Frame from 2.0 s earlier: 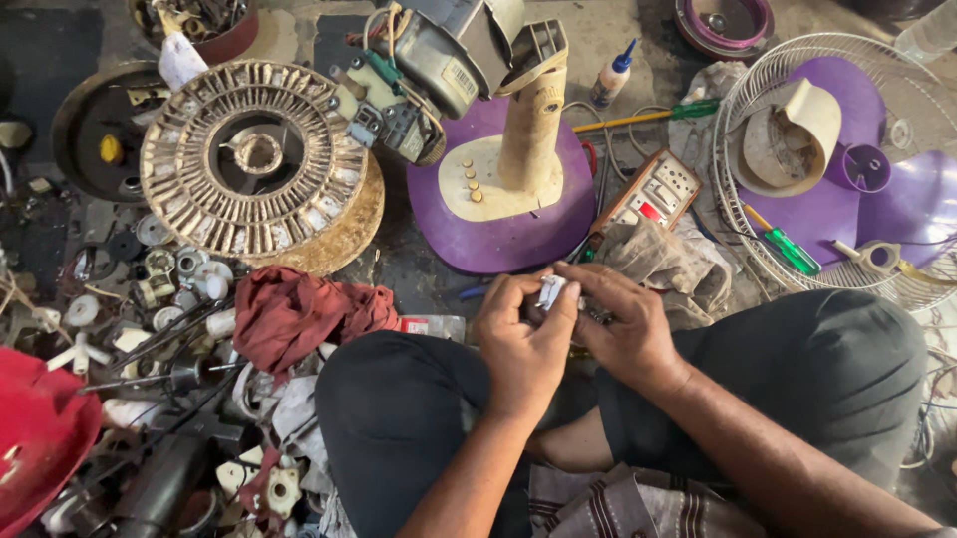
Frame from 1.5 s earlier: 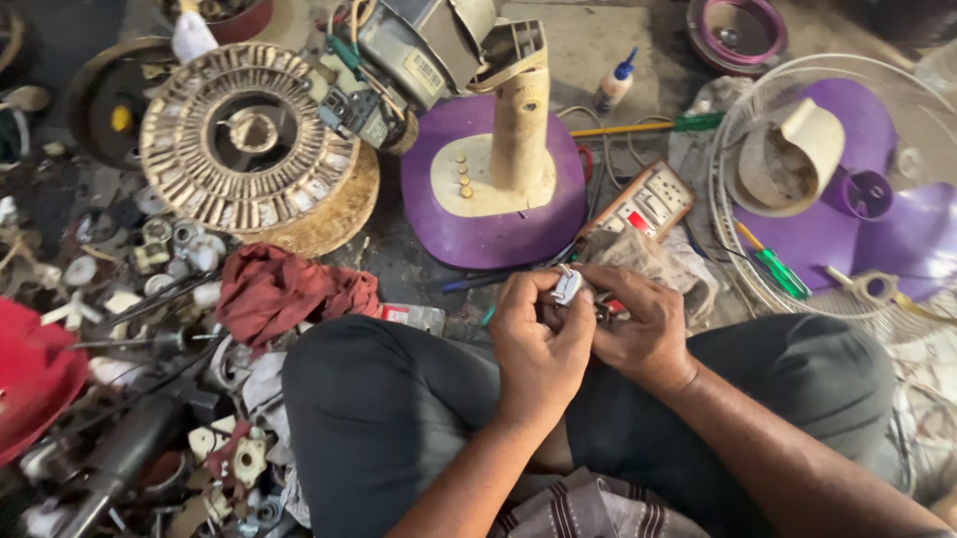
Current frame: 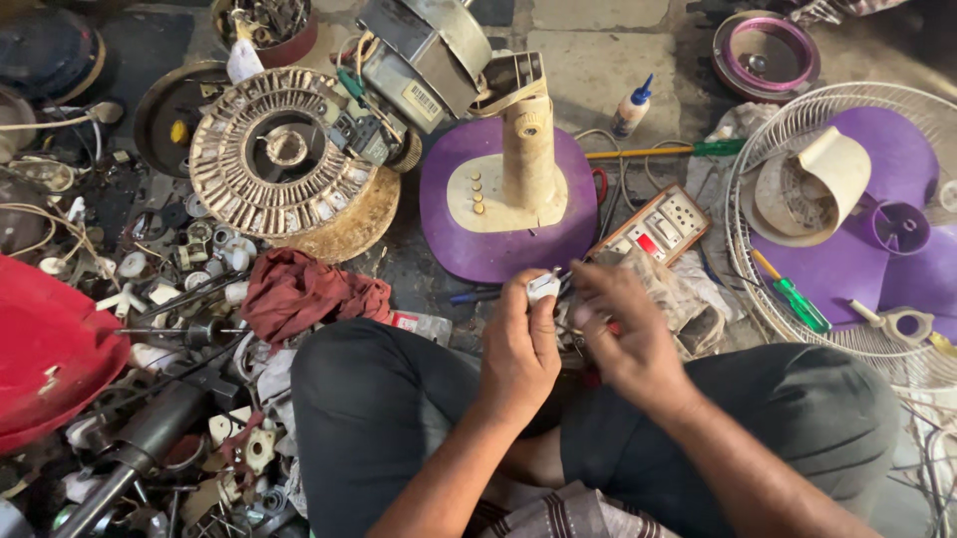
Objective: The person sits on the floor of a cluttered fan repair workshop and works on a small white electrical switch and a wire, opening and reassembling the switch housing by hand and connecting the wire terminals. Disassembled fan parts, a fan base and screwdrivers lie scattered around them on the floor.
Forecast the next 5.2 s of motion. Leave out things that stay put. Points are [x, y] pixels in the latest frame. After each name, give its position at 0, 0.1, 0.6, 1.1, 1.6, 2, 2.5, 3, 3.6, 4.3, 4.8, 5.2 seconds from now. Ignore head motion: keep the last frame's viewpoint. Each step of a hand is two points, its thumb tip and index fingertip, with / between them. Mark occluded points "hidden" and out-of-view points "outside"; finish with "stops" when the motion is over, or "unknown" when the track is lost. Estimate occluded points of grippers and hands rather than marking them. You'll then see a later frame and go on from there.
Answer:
white plastic switch housing: [543, 287] [550, 291] [538, 303] [521, 295] [525, 298] [525, 301] [523, 301] [518, 299] [521, 302] [513, 293] [515, 292] [526, 299]
beige electrical cord: [586, 347] [594, 347] [571, 348] [561, 348] [551, 349] [549, 338] [546, 335] [541, 346] [552, 347] [544, 355] [538, 344] [552, 363]
left hand: [547, 299]/[541, 279] [551, 301]/[547, 280] [541, 304]/[539, 284] [526, 296]/[531, 281] [529, 302]/[534, 285] [528, 308]/[530, 284] [529, 306]/[534, 284] [522, 302]/[524, 283] [528, 305]/[527, 284] [515, 296]/[520, 276] [521, 300]/[519, 273] [525, 302]/[527, 277]
right hand: [578, 317]/[568, 274] [582, 301]/[576, 273] [556, 291]/[557, 287] [557, 284]/[545, 279] [546, 287]/[548, 285] [552, 292]/[546, 287] [548, 287]/[539, 285] [541, 290]/[531, 279] [533, 295]/[539, 286] [534, 299]/[534, 288] [531, 299]/[527, 293] [540, 299]/[530, 298]

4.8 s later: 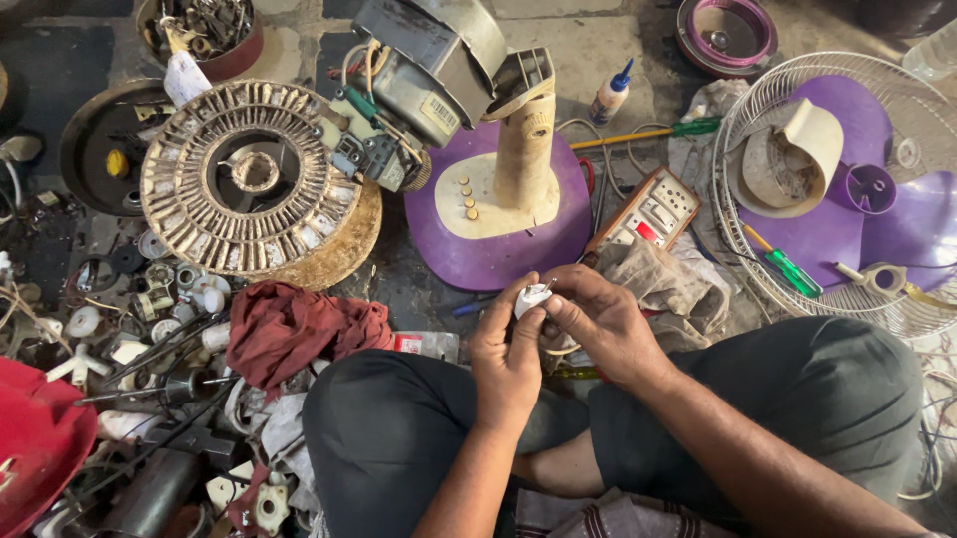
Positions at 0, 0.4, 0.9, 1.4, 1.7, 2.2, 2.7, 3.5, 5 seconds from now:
white plastic switch housing: [531, 299] [535, 302] [601, 258] [593, 257] [601, 257] [591, 263] [593, 265] [547, 298] [543, 281]
white plastic switch cover: [531, 299] [535, 302] [601, 258] [595, 257] [602, 257] [593, 263] [595, 265] [569, 289] [632, 293]
beige electrical cord: [562, 350] [571, 364] [590, 309] [582, 305] [588, 303] [583, 309] [586, 311] [561, 345] [599, 327]
left hand: [538, 306]/[532, 278] [536, 306]/[532, 279] [487, 226]/[481, 217] [485, 188]/[486, 189] [500, 192]/[495, 190] [551, 248]/[548, 249] [488, 193]/[489, 186] [525, 273]/[540, 278] [544, 300]/[531, 260]
right hand: [549, 304]/[541, 297] [550, 300]/[538, 300] [613, 253]/[603, 255] [616, 252]/[604, 252] [622, 251]/[604, 247] [611, 258]/[596, 255] [610, 259]/[596, 257] [562, 298]/[555, 269] [614, 288]/[602, 271]

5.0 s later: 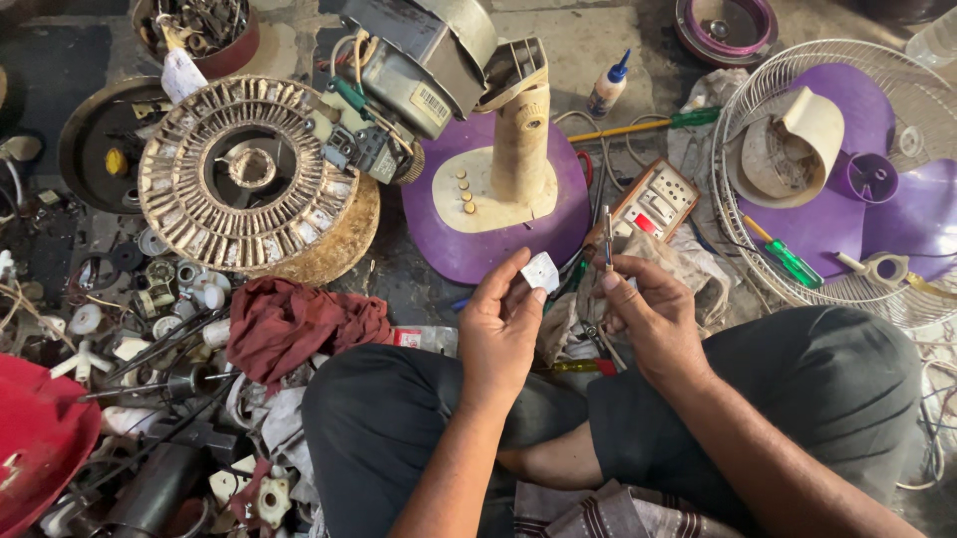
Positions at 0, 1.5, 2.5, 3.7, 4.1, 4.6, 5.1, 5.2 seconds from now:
white plastic switch housing: [540, 273] [537, 277] [536, 289] [537, 311] [535, 317] [554, 323] stops
white plastic switch cover: [630, 284] [598, 314] [587, 289] [597, 313] [598, 329] stops
beige electrical cord: [597, 318] [556, 337] [560, 333] [557, 341] [557, 349] [568, 359] stops
left hand: [541, 292]/[528, 253] [542, 295]/[528, 257] [541, 287]/[535, 275] [528, 287]/[531, 279] [526, 293]/[525, 286] [544, 314]/[539, 302] [546, 321]/[542, 311] [543, 321]/[541, 310]
right hand: [611, 279]/[599, 263] [561, 309]/[565, 298] [558, 286]/[546, 273] [559, 317]/[549, 293] [559, 322]/[550, 316] [566, 315]/[557, 302] [566, 323]/[565, 315] [568, 324]/[567, 316]

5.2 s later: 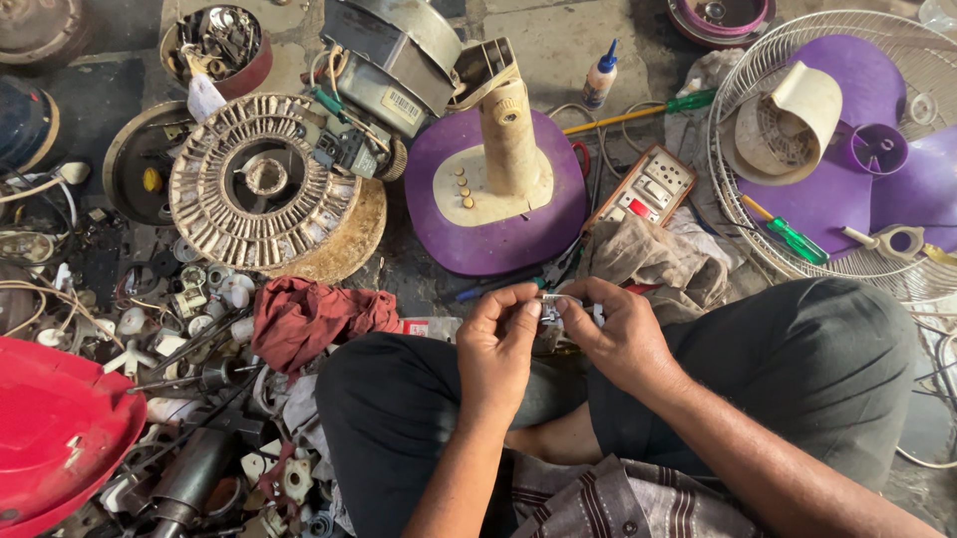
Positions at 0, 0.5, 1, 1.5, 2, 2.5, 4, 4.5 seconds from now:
white plastic switch housing: [549, 311] [555, 312] [559, 320] [557, 312] [565, 310] stops
white plastic switch cover: [597, 314] [604, 312] [608, 318] [608, 309] [614, 312] [619, 317] [616, 307] [627, 302]
left hand: [537, 304]/[535, 293] [537, 307]/[533, 305] [549, 318]/[539, 317] [538, 304]/[531, 305] [544, 307]/[538, 318] [556, 309]/[551, 318] [550, 303]/[553, 293] [545, 307]/[548, 289]
right hand: [562, 306]/[563, 299] [571, 302]/[558, 301] [568, 314]/[569, 308] [577, 301]/[559, 301] [576, 308]/[568, 304] [579, 313]/[574, 309] [577, 305]/[571, 300] [591, 293]/[583, 274]

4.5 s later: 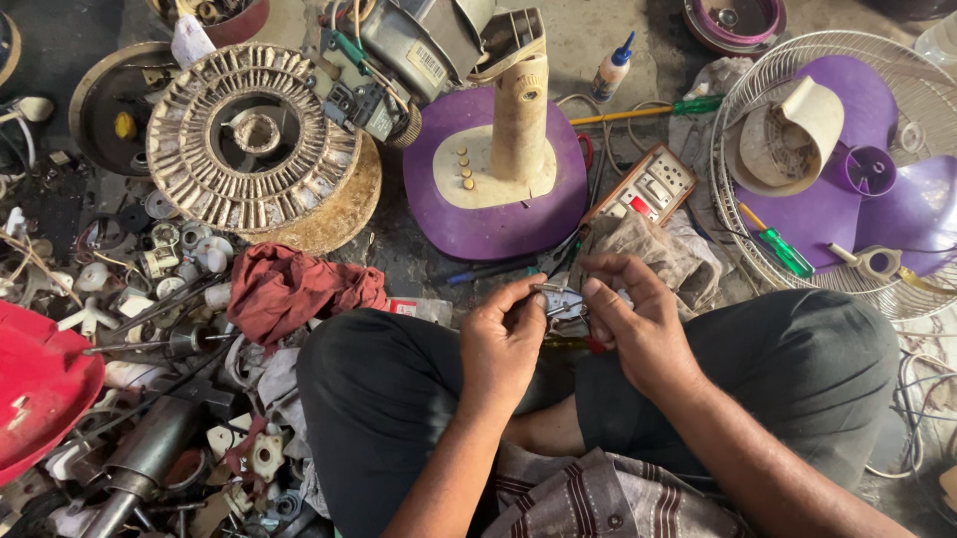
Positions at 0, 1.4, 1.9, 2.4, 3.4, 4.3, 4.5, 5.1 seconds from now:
white plastic switch cover: [624, 299] [607, 311] [610, 310] [609, 310] [614, 307] [616, 307] [611, 306] [606, 311]
beige electrical cord: [571, 330] hidden [564, 337] [565, 335] hidden hidden hidden [599, 279]
left hand: [541, 298]/[545, 279] [548, 299]/[553, 280] [558, 305]/[560, 295] [547, 304]/[549, 295] [556, 301]/[555, 289] [556, 304]/[556, 291] [548, 299]/[546, 294] [547, 294]/[546, 292]
right hand: [589, 286]/[582, 267] [564, 311]/[560, 306] [568, 314]/[569, 307] [576, 308]/[562, 298] [571, 306]/[565, 292] [576, 307]/[574, 299] [577, 297]/[575, 282] [580, 311]/[577, 304]

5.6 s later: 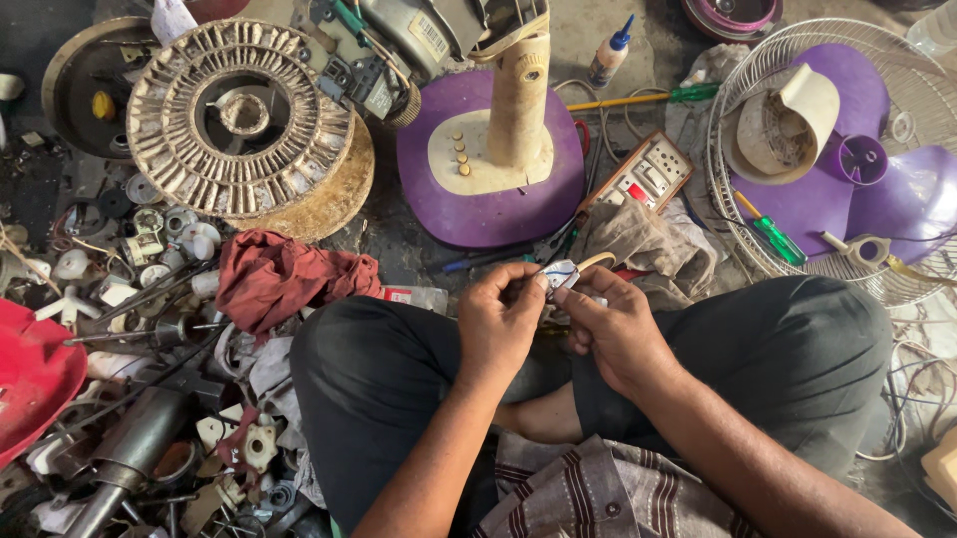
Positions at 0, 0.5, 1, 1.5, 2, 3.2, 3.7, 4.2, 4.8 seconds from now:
white plastic switch cover: [600, 302] [600, 304] [619, 284] [604, 292] [613, 304] [611, 286] [607, 281] [601, 286] [615, 291]
beige electrical cord: [597, 259] [603, 250] [606, 248] [601, 242] [600, 245] [597, 242] [600, 245] [599, 244] [608, 242]
right hand: [561, 291]/[563, 287] [567, 290]/[568, 278] [583, 267]/[585, 273] [568, 279]/[573, 268] [580, 291]/[574, 274] [570, 287]/[588, 268] [568, 280]/[576, 274] [562, 280]/[568, 272] [594, 244]/[600, 258]

